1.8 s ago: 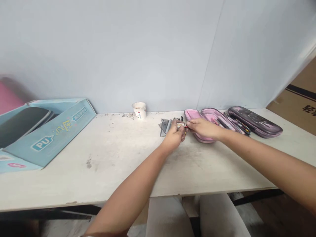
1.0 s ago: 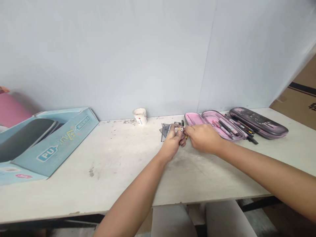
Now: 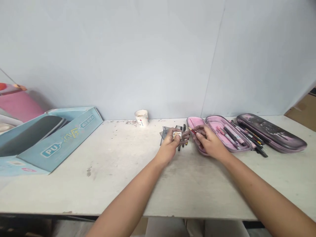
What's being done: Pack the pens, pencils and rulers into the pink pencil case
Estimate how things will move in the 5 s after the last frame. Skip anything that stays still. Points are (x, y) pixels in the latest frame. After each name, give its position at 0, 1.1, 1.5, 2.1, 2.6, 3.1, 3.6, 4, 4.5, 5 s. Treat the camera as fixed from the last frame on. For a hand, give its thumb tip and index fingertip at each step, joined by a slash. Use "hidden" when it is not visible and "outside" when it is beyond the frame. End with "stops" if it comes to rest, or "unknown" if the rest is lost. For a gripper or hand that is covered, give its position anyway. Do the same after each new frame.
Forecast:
small white pencil sharpener: (177, 136) (179, 136) (165, 136) (125, 134) (110, 116) (119, 120) (129, 124) (181, 117) (216, 116) (217, 119)
short red pencil: (196, 131) (219, 138) (226, 140) stops
white paper cup: (142, 118) (142, 118) (142, 118) (142, 118) (138, 125) (133, 128) (137, 119) stops
left hand: (183, 134)/(181, 133) (184, 134)/(183, 134) (170, 133)/(169, 135) (129, 133)/(130, 134) (115, 116)/(116, 118) (126, 125)/(127, 123) (129, 126)/(135, 121) (181, 119)/(184, 115) (213, 118)/(214, 114) (190, 120)/(192, 120)
right hand: (196, 134)/(194, 131) (222, 130)/(226, 131) (194, 143)/(194, 143) (148, 121)/(150, 121) (137, 126)/(140, 125) (131, 130)/(135, 130) (137, 127)/(135, 120) (183, 121)/(182, 117) (219, 115)/(217, 114) (197, 125)/(196, 124)

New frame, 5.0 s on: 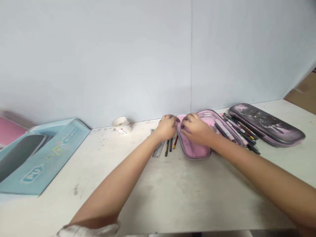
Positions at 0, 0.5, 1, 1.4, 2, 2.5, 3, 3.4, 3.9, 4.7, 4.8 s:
short red pencil: (175, 142) (175, 142) (204, 132) hidden hidden hidden hidden hidden hidden hidden hidden
black pen with yellow band: (167, 147) (167, 147) (167, 147) (167, 147) (168, 145) (169, 143) (176, 148) (186, 135) (183, 137) (183, 143) (182, 142)
left hand: (176, 124)/(179, 121) (163, 145)/(166, 142) (203, 136)/(205, 134) (220, 141)/(218, 135) (171, 143)/(176, 136) (154, 150)/(159, 140) (165, 154)/(170, 151) (167, 142)/(170, 141) (169, 149)/(174, 138) (172, 147)/(174, 145) (173, 146)/(175, 143)
right hand: (182, 129)/(182, 127) (170, 142)/(173, 138) (207, 140)/(208, 135) (223, 133)/(227, 131) (204, 140)/(206, 138) (169, 141)/(174, 137) (182, 148)/(184, 148) (197, 139)/(196, 136) (199, 139)/(195, 136) (197, 143)/(191, 143) (192, 144)/(191, 143)

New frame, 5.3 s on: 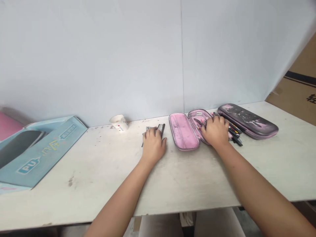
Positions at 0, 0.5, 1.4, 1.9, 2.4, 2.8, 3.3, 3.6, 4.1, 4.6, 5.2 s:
black pen: (162, 131) (174, 118) (199, 123) hidden hidden hidden hidden hidden hidden hidden hidden
large transparent set square: (148, 136) (148, 136) (148, 136) (148, 136) (148, 136) (152, 137) (142, 138) (141, 142) (135, 141) (135, 129) (179, 121)
small transparent set square: (146, 140) (146, 140) (146, 140) (139, 139) (131, 139) (127, 140) stops
left hand: (165, 139)/(162, 134) (169, 130)/(172, 134) (200, 138)/(200, 133) (154, 140)/(154, 133) (144, 147)/(144, 135) (146, 152)/(151, 145) (138, 138)/(141, 138) (128, 133)/(136, 133) (120, 133)/(135, 131) (125, 134)/(138, 128) (183, 138)/(183, 126)
right hand: (204, 125)/(209, 123) (187, 128)/(187, 128) (203, 129)/(205, 125) (196, 129)/(198, 126) (155, 134)/(155, 132) (156, 134)/(153, 133) (146, 137)/(149, 131) (144, 135)/(146, 133) (140, 121)/(144, 124) (142, 128)/(141, 125) (183, 125)/(186, 112)

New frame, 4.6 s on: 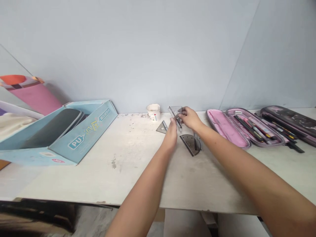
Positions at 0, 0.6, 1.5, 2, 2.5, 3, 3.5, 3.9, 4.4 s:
large transparent set square: (176, 116) (231, 111) (225, 127) stops
transparent gray protractor: (190, 144) (190, 144) (190, 144) (197, 145) (200, 133) (231, 125) (229, 128) (230, 130) (231, 132)
short transparent straight ruler: (197, 140) (197, 140) (197, 140) (197, 140) (197, 140) (197, 140) (204, 133) (199, 136) (200, 133)
left hand: (172, 118)/(178, 115) (241, 129)/(234, 118) (228, 132)/(222, 125) (192, 135)/(192, 134) (199, 136)/(194, 131) (240, 135)/(231, 124) (209, 121)/(205, 117) (191, 122)/(196, 121) (187, 122)/(194, 121)
right hand: (179, 116)/(178, 113) (234, 116)/(236, 103) (234, 127)/(228, 120) (196, 126)/(193, 129) (202, 136)/(196, 130) (233, 124)/(228, 118) (233, 122)/(225, 121) (212, 110)/(201, 117) (200, 133)/(196, 126)

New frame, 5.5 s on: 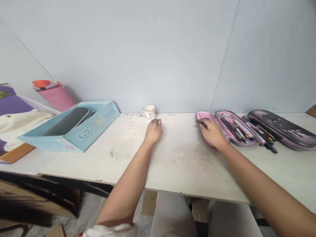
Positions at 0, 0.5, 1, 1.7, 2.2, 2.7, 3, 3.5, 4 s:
pink zippered pencil case: (223, 128) (223, 128) (223, 128) (224, 125) (212, 132) (215, 137) (216, 134) (203, 120) (203, 119)
small transparent set square: (157, 122) (154, 131) (183, 120) (252, 127) (252, 127) hidden hidden hidden hidden
left hand: (161, 122)/(163, 121) (158, 134)/(159, 130) (168, 132)/(171, 128) (198, 129)/(204, 125) (193, 140)/(198, 138) (218, 156)/(211, 135) (225, 144)/(220, 124) (207, 111)/(197, 114) (207, 110)/(197, 114)
right hand: (200, 125)/(195, 122) (160, 123)/(159, 124) (196, 118)/(195, 111) (247, 123)/(249, 124) (235, 125)/(235, 127) (234, 122)/(225, 122) (237, 120)/(226, 122) (215, 132)/(212, 129) (224, 129)/(222, 136)

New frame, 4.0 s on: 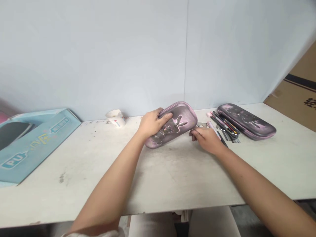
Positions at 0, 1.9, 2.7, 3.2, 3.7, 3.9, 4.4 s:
pink zippered pencil case: (171, 124) (179, 140) (249, 126) (221, 129) (107, 156) (78, 170) (65, 172)
left hand: (172, 115)/(165, 120) (145, 119)/(157, 123) (211, 86)/(221, 84) (209, 131)/(198, 121) (107, 147)/(107, 138) (81, 158)/(85, 151) (89, 153)/(89, 145)
right hand: (193, 132)/(192, 139) (190, 129)/(191, 125) (251, 108)/(248, 91) (230, 125)/(224, 119) unknown

